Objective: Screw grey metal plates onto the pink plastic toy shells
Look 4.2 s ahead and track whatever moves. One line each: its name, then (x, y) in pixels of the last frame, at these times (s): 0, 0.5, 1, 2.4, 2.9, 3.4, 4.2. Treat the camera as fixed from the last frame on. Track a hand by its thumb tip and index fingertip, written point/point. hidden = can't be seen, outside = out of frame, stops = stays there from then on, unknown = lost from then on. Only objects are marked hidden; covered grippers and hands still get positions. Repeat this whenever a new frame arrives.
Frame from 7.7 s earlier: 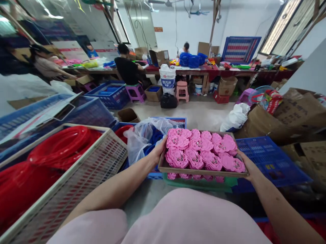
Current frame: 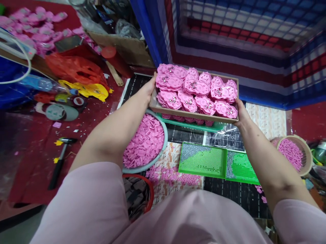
cardboard box of pink toy shells: (196, 94) (218, 105) (233, 111) (231, 114) (231, 109) stops
teal basket of pink toy shells: (190, 123) (209, 133) (217, 137) (219, 136) (223, 130) stops
purple plastic stool: hidden hidden hidden hidden hidden outside (209, 243)
left hand: (159, 70)/(170, 81) (182, 82)/(188, 87) (196, 91)/(203, 97) (189, 92)/(197, 98) (195, 167)/(196, 154) (211, 200)/(218, 192) (188, 186)/(194, 176)
right hand: (234, 96)/(227, 97) (254, 106)/(249, 107) (271, 111)/(263, 113) unknown

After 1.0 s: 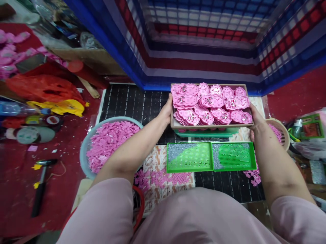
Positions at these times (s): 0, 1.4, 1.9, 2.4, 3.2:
teal basket of pink toy shells: (203, 133) (204, 131) (205, 125) stops
purple plastic stool: hidden hidden hidden (226, 239) (218, 238)
left hand: (173, 92)/(183, 97) (166, 94)/(176, 99) (182, 166)/(182, 153) (207, 195)/(214, 186) (184, 186)/(188, 175)

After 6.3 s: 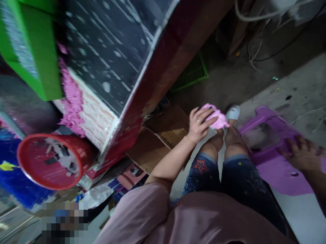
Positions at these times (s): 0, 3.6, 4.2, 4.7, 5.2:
left hand: (207, 124)/(215, 119) (126, 119)/(135, 104) (136, 122)/(145, 108) outside (50, 7)/outside

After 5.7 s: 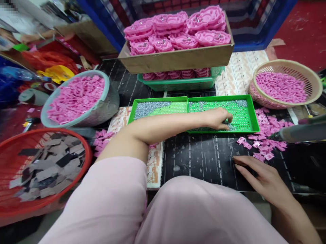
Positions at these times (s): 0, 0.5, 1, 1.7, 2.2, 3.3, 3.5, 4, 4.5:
left hand: (226, 127)/(228, 122) (200, 130)/(213, 129) (214, 131)/(227, 134) (230, 131)/(243, 129) (229, 133)/(242, 130) (219, 130)/(227, 125) (214, 134)/(217, 129) (146, 162)/(151, 156) (150, 169)/(154, 162)
right hand: (241, 169)/(235, 160) (238, 165)/(233, 157) (235, 162)/(230, 156) (234, 160)/(230, 155) (234, 160)/(230, 156) (233, 160)/(230, 154) (234, 161)/(232, 152) (238, 159)/(237, 149) (246, 157)/(248, 145)

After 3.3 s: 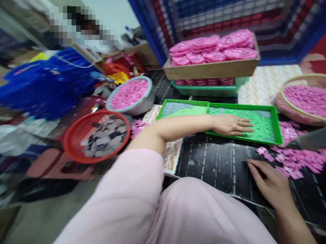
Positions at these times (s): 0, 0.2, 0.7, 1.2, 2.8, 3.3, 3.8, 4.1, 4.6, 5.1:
small stack of pink toy shells: hidden hidden hidden hidden (214, 49) (212, 48) (182, 127) (194, 159) (210, 166) (207, 166)
left hand: (238, 135)/(247, 132) (232, 138)/(236, 135) (167, 150)/(171, 145) (168, 157)/(171, 152) (157, 156)/(163, 150) (158, 155)/(162, 151) (162, 155)/(166, 151) (162, 156)/(167, 152) (173, 158)/(177, 151) (193, 170)/(202, 145)
right hand: (249, 167)/(246, 161) (251, 169)/(249, 160) (255, 167)/(256, 158) (266, 168)/(269, 157) (197, 43)/(200, 39) (201, 52)/(202, 45) (182, 129)/(180, 121) (195, 160)/(188, 159) (210, 161)/(202, 161) (206, 164)/(202, 164)

